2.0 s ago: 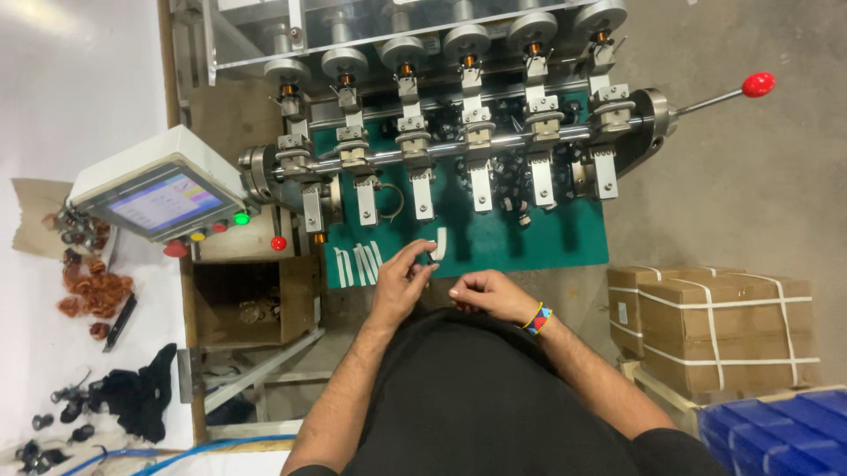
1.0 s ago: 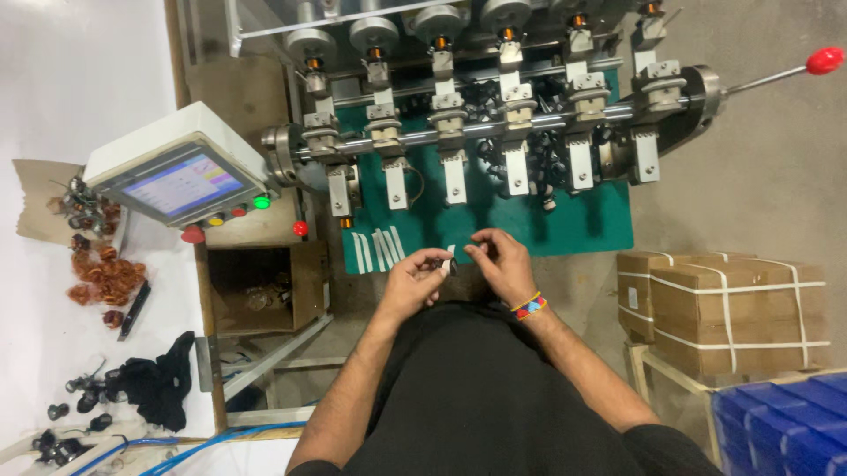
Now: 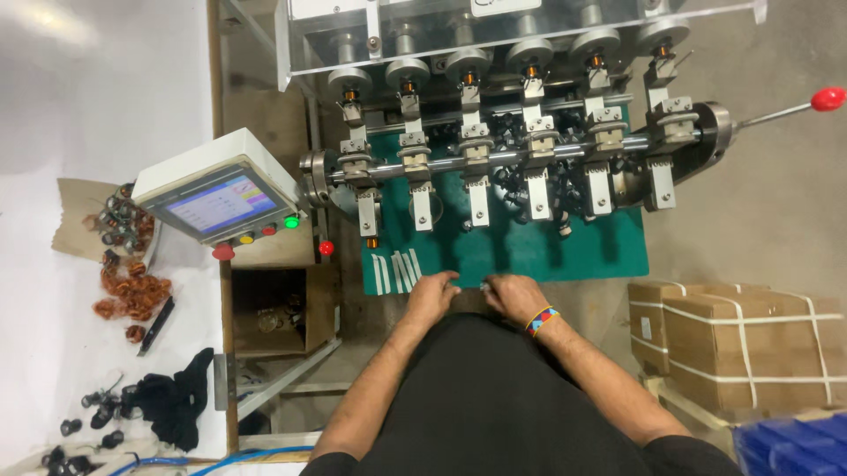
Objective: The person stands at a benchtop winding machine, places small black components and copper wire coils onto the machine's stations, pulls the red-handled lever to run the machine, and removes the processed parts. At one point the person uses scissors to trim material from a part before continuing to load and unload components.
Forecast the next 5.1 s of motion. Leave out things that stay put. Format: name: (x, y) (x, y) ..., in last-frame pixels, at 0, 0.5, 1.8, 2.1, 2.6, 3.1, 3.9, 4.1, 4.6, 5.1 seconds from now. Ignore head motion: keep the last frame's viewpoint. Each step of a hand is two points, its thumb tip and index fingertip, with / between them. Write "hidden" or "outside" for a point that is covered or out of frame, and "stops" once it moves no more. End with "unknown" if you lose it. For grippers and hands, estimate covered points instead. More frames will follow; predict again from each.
copper coil on black bobbin: (486, 286) (531, 242) hidden hidden hidden hidden hidden hidden hidden hidden
copper coil on black bobbin: (372, 243) (358, 227) (449, 261) (473, 268) (402, 306) (400, 300) (494, 281) (515, 289) (537, 295) (534, 292)
white tape strip: (416, 264) (416, 264) (416, 264) (416, 264) (416, 264) (412, 304) (485, 284) (518, 291) (535, 287) (535, 292)
left hand: (458, 287)/(456, 273) (369, 217)/(359, 211) (448, 276)/(453, 256) (470, 286)/(471, 267) (408, 316)/(398, 300) (406, 310)/(399, 292) (483, 285)/(490, 273) (497, 288)/(506, 281) (524, 296)/(528, 282) (536, 300)/(525, 275)
right hand: (489, 292)/(489, 282) (524, 249)/(527, 234) (468, 290)/(460, 300) (485, 287)/(487, 287) (431, 286)/(434, 264) (414, 300)/(416, 290) (516, 294)/(517, 290) (530, 285)/(531, 281) (559, 278)/(557, 272) (553, 297)/(548, 284)

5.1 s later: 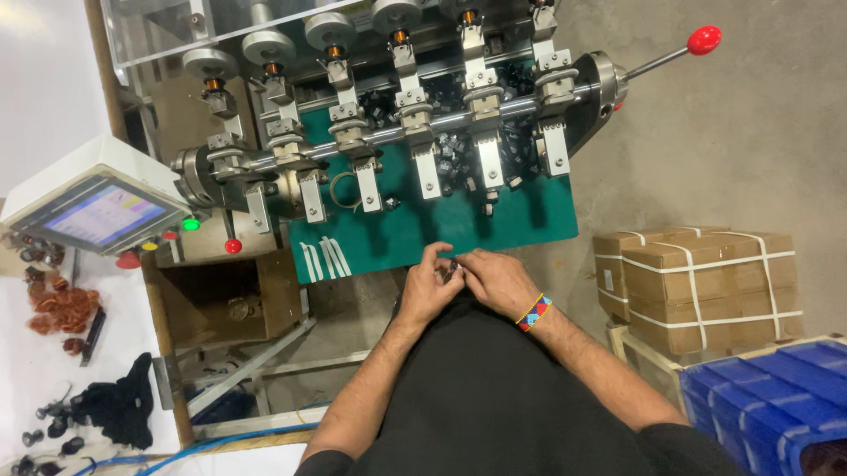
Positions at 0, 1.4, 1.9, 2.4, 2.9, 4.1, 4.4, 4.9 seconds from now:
empty black bobbin: hidden hidden hidden hidden (428, 227) (558, 183) stops
empty black bobbin: hidden hidden hidden hidden hidden hidden (513, 226) (484, 216)
handful of black bobbins: hidden hidden hidden (409, 233) (401, 237) (450, 271) (484, 237) (435, 252)
left hand: (458, 273)/(447, 249) (446, 185)/(436, 151) (438, 178)/(433, 154) (403, 203)/(421, 205) (419, 237)/(424, 229) (457, 250)/(464, 239) (495, 238)/(500, 211) (451, 246)/(445, 228)
right hand: (464, 272)/(460, 259) (522, 334)/(521, 335) (526, 336)/(525, 335) (486, 280)/(490, 273) (436, 238)/(436, 230) (541, 185)/(532, 189) (512, 217)/(501, 214) (487, 223)/(482, 215)

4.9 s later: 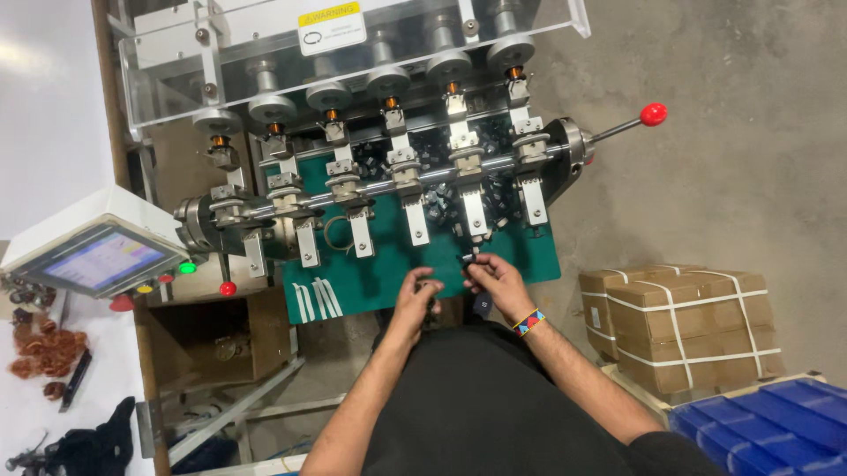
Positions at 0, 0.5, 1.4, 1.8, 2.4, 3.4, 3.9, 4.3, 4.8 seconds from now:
empty black bobbin: (470, 260) (480, 243) stops
empty black bobbin: hidden (419, 297) (425, 254) stops
empty black bobbin: hidden hidden (377, 307) (391, 301) (357, 300) (366, 264) stops
empty black bobbin: hidden hidden hidden hidden (337, 320) (317, 275) stops
empty black bobbin: hidden hidden hidden hidden hidden hidden hidden (360, 258) (302, 310)
handful of black bobbins: (425, 294) (417, 311) (394, 313) (394, 303) (364, 311) hidden hidden hidden hidden
left hand: (440, 288)/(434, 270) (416, 281)/(427, 280) (402, 306)/(403, 298) (414, 310)/(411, 303) (367, 289)/(377, 301) (347, 320)/(344, 303) (344, 339)/(346, 328) (338, 330)/(339, 317) (315, 314)/(310, 293)
right hand: (474, 266)/(469, 258) (481, 245)/(478, 240) (435, 248)/(435, 245) (415, 300)/(412, 287) (382, 305)/(383, 290) (349, 274)/(351, 267) (381, 238)/(385, 218) (368, 255)/(364, 246) (335, 306)/(333, 304)

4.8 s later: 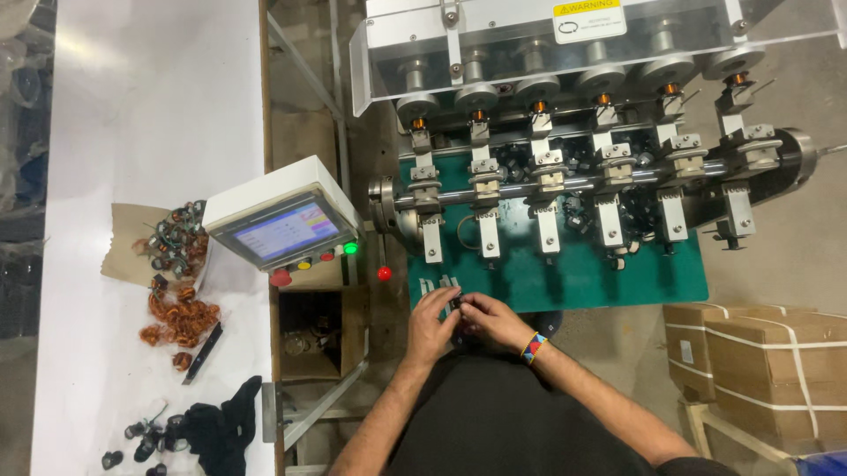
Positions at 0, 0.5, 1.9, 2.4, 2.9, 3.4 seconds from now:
empty black bobbin: (455, 304) (436, 273) (411, 272) stops
left hand: (456, 311)/(453, 289) (440, 331)/(426, 308) (452, 366)/(443, 370) (466, 397)/(463, 402) (485, 405)/(478, 408) (480, 417)/(474, 422)
right hand: (466, 306)/(460, 304) (444, 280)/(438, 279) (591, 239)/(620, 222) (591, 267)/(604, 243) (592, 267)/(599, 256) (589, 256)/(590, 251)

